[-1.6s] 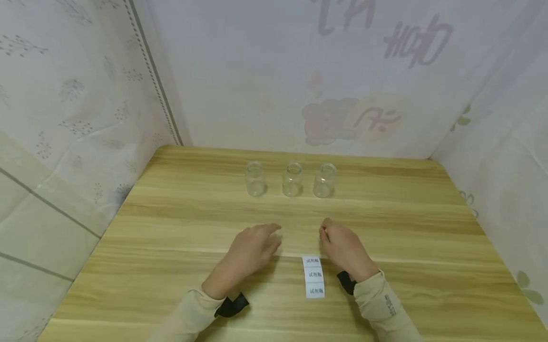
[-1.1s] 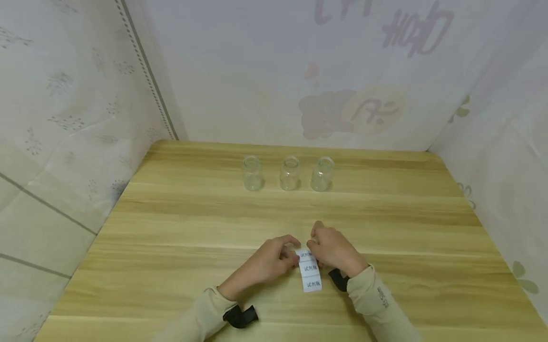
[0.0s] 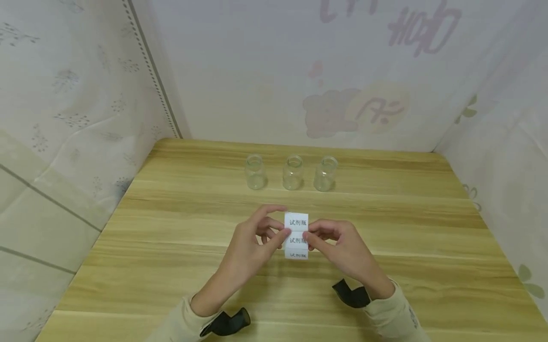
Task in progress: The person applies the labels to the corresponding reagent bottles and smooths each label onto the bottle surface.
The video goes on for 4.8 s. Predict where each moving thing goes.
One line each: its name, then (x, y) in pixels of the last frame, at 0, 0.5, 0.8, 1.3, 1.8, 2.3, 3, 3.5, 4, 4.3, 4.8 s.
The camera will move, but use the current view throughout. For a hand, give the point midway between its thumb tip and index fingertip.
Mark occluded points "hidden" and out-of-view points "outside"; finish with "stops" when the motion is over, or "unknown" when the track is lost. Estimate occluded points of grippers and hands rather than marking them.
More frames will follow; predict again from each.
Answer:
white label backing strip: (296, 237) (298, 237) (297, 239) (297, 241) (299, 245) (296, 246) (289, 244) (287, 268) stops
small white printed label: (296, 221) (294, 221) (294, 223) (295, 226) (298, 230) (295, 229) (274, 215) (275, 215) (291, 229) stops
small white printed label: (296, 240) (299, 239) (298, 242) (297, 244) (298, 245) (295, 246) (289, 245) (287, 266) stops
left hand: (281, 222) (285, 234) (286, 238) (288, 240) (291, 241) (287, 237) (259, 217) (260, 219) (278, 234) (282, 238) (283, 239)

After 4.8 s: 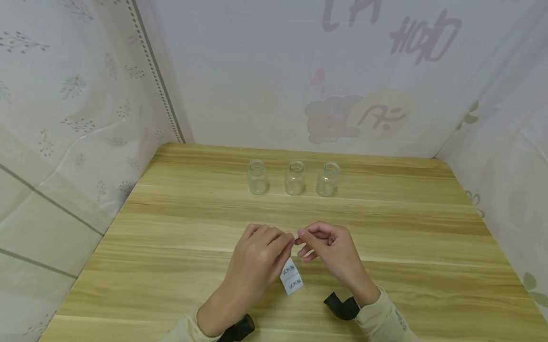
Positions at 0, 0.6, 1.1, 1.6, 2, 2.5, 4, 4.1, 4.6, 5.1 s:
small white printed label: (295, 237) (293, 231) (289, 230) (291, 230) (291, 230) (292, 229) (276, 211) (276, 210) (268, 204) (263, 195)
left hand: (285, 243) (287, 244) (271, 228) (275, 230) (278, 231) (278, 231) (262, 215) (261, 214) (255, 208) (250, 200)
right hand: (292, 236) (293, 237) (292, 236) (293, 235) (293, 235) (294, 233) (278, 214) (276, 212) (268, 206) (263, 197)

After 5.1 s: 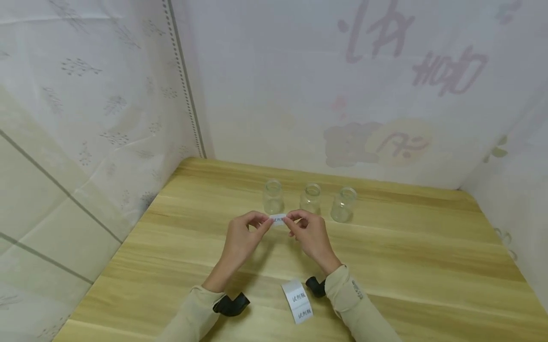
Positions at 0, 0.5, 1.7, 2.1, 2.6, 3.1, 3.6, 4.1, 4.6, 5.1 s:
small white printed label: (277, 219) (274, 211) (272, 205) stops
left hand: (264, 222) (261, 215) (260, 207) stops
right hand: (277, 220) (272, 213) (271, 205) stops

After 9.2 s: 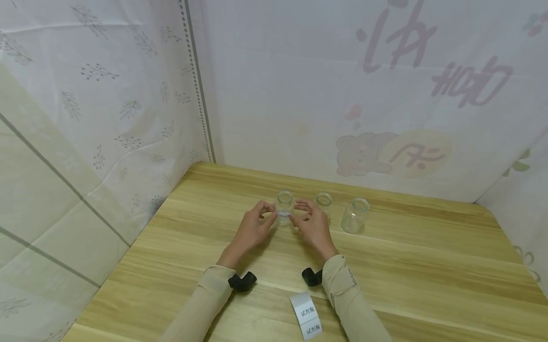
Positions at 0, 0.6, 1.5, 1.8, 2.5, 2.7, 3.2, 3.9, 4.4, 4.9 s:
white label backing strip: (306, 315) (306, 315) (306, 315) (306, 315) (306, 315) (306, 315) (306, 315) (309, 296) (317, 255) (323, 254)
small white printed label: (306, 313) (306, 313) (306, 313) (306, 313) (306, 313) (306, 313) (306, 313) (310, 295) (318, 254) (323, 253)
left hand: (269, 215) (270, 216) (270, 217) (270, 215) (263, 215) (269, 228) (294, 287) (300, 289) (302, 252) (307, 252)
right hand: (285, 210) (282, 211) (282, 212) (283, 211) (289, 215) (295, 224) (306, 274) (306, 290) (317, 262) (324, 265)

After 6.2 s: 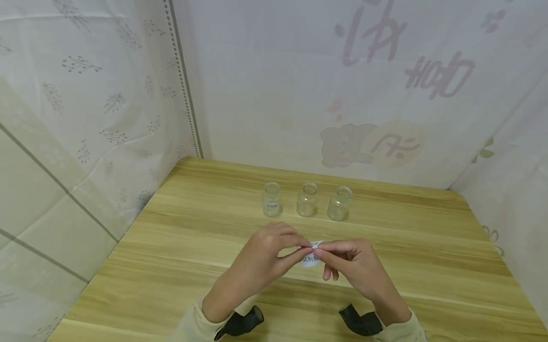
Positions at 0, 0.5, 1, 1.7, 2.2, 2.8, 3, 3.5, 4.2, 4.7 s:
white label backing strip: (313, 255) (312, 258) (311, 259) (308, 256) (295, 284) (290, 302) stops
small white printed label: (314, 245) (314, 248) (310, 247) (304, 239) (297, 232) (305, 240) (310, 242) (312, 239) stops
left hand: (306, 253) (306, 252) (305, 250) (292, 238) (285, 231) (295, 241) (301, 247) (305, 251) (296, 236) (296, 237)
right hand: (309, 254) (310, 255) (311, 254) (309, 257) (295, 286) (307, 246) (308, 242) (314, 239) stops

